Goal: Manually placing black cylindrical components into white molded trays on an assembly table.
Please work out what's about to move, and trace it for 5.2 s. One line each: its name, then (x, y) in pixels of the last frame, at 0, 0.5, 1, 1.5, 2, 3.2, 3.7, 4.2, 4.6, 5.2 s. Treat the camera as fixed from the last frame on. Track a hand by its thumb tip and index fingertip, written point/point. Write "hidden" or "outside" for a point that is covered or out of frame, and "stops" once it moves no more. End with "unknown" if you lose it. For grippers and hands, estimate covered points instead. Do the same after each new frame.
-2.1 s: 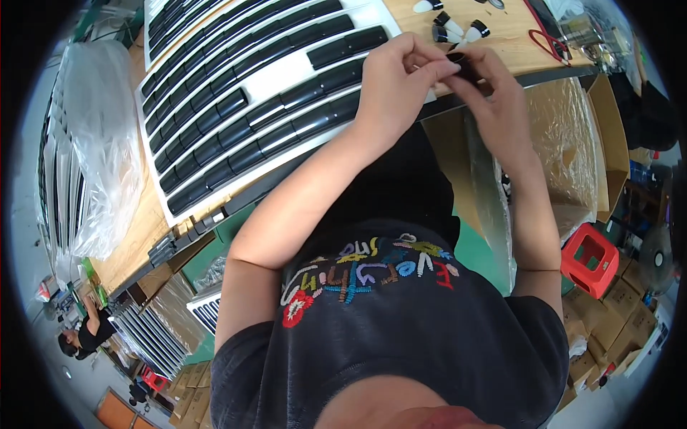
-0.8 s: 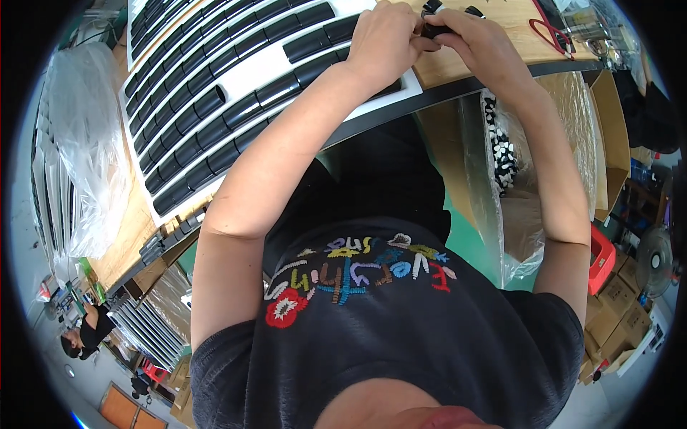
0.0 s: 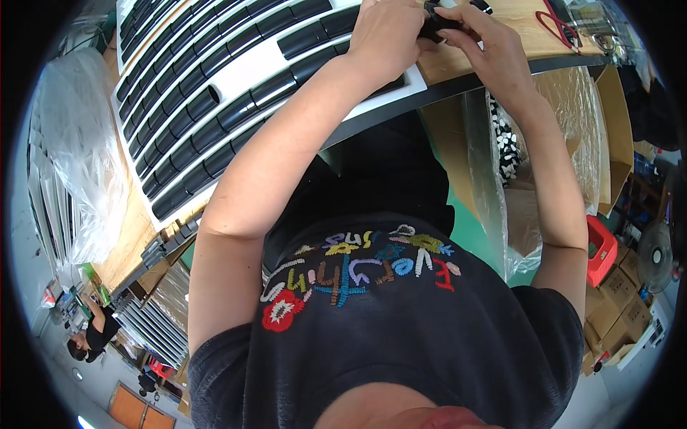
black cylindrical cap: (436, 27) (440, 28) (444, 28) (435, 27) (438, 25) (413, 58) (383, 65) (319, 114) (281, 149) (250, 65)
white brush head with black base: hidden hidden hidden hidden hidden (370, 50) (340, 65) (285, 124) hidden hidden
left hand: (426, 33)/(423, 16) (426, 38)/(424, 22) (421, 38)/(425, 25) (430, 41)/(426, 22) (430, 37)/(425, 21) (372, 66)/(377, 38) (345, 83)/(347, 57) (249, 58)/(361, 66) (225, 99)/(297, 117) (206, 97)/(207, 87)
right hand: (453, 31)/(450, 11) (459, 33)/(452, 15) (469, 33)/(462, 13) (444, 32)/(434, 12) (450, 28)/(447, 10) (435, 76)/(431, 47) (402, 83)/(389, 49) (338, 125)/(323, 94) (295, 147)/(280, 126) outside

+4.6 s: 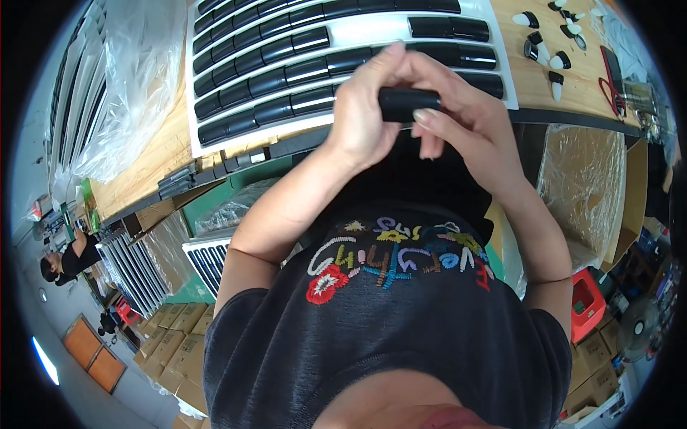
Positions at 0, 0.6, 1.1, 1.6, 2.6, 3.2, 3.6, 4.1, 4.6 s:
black cylindrical cap: (411, 105) (380, 24) stops
black cylindrical cap: (310, 40) (309, 33) (414, 54) (392, 103) (329, 33) stops
black cylindrical cap: (277, 48) (277, 48) (277, 48) (277, 48) (280, 36) (391, 61) (388, 76) (416, 117) (415, 105)
white brush head with black base: (556, 84) (556, 84) (492, 51) (428, 102) hidden hidden hidden hidden hidden
white brush head with black base: (532, 50) (532, 50) (532, 50) (532, 50) (537, 49) (462, 39) (425, 58) (451, 118) hidden
left hand: (383, 37)/(441, 83) (313, 36)/(321, 27) (417, 60)/(416, 35) (412, 110)/(410, 89) (281, 42)/(289, 31) (396, 67)/(395, 45) (400, 80)/(397, 57) (440, 130)/(435, 106) (426, 112)/(419, 87)
right hand: (426, 108)/(408, 87) (507, 26)/(511, 14) (520, 66)/(516, 62) (430, 117)/(456, 123) (530, 40)/(536, 38) (463, 48)/(472, 30) (439, 76)/(447, 63) (439, 24)/(395, 40) (446, 31)/(409, 43)

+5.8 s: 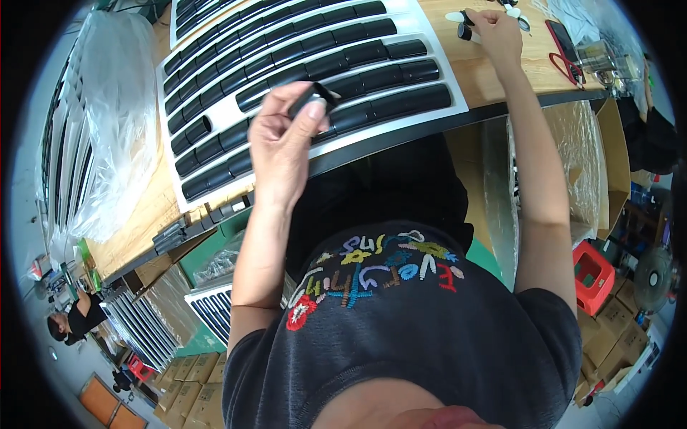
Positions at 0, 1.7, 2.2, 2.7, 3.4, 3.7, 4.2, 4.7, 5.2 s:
black cylindrical cap: (312, 103) (429, 51) (428, 40) (420, 46) (386, 47) stops
black cylindrical cap: (198, 130) (198, 130) (198, 130) (201, 123) (334, 109) (370, 93) (361, 100) (386, 146) (418, 42)
white brush head with black base: (460, 17) (457, 55) hidden hidden hidden hidden hidden hidden hidden
white brush head with black base: (467, 33) (467, 33) hidden hidden (465, 33) (418, 55) (391, 88) (414, 142) hidden
left hand: (317, 105)/(310, 86) (408, 48)/(420, 37) (391, 58)/(405, 46) (199, 132)/(208, 119) (334, 103)/(320, 78) (385, 86)/(384, 72) (375, 98)/(366, 83) (401, 149)/(389, 129) (213, 123)/(217, 104)
right hand: (465, 13)/(471, 18) (456, 56)/(469, 71) (445, 35)/(458, 47) (436, 37)/(449, 50) (460, 30)/(461, 27) (436, 55)/(431, 56) (414, 83)/(410, 79) (377, 64)/(345, 93) (435, 37)/(434, 32)

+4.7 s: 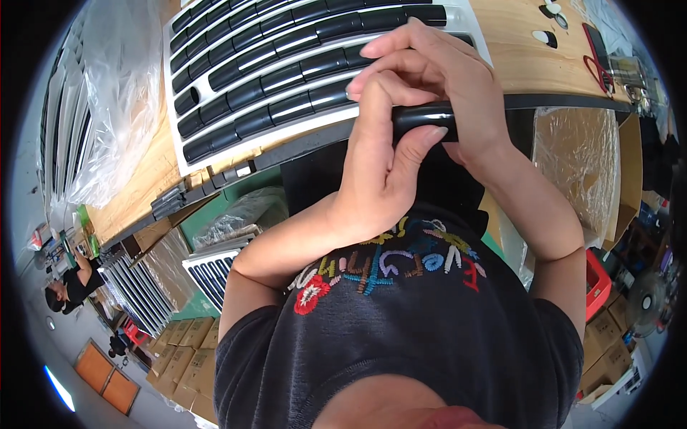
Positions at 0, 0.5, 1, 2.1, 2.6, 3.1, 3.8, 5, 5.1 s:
black cylindrical cap: (421, 120) (458, 17) (457, 19) (425, 20) (425, 20) (425, 20) hidden hidden hidden
black cylindrical cap: (187, 101) (186, 97) (185, 94) (397, 63) (429, 135) (398, 70) (449, 18) stops
black cylindrical cap: outside outside outside outside outside outside outside (413, 8) (413, 26)
white brush head with black base: (545, 39) (545, 39) (545, 39) (429, 60) (461, 142) (424, 68) hidden hidden hidden
white brush head with black base: hidden hidden hidden hidden hidden hidden hidden (513, 27) (470, 43)
left hand: (436, 126)/(425, 102) (223, 80)/(229, 60) (187, 89)/(182, 86) (407, 66)/(405, 47) (440, 141)/(442, 118) (414, 73)/(399, 49) (410, 31)/(423, 20) (435, 18)/outside (431, 33)/(424, 14)
right hand: (419, 30)/(378, 56) (479, 16)/(476, 11) (471, 16)/(477, 25) (452, 68)/(455, 71) (431, 41)/(385, 88) (445, 51)/(425, 50) (462, 9)/(463, 5) (514, 22)/(513, 15) (467, 49)/(476, 31)

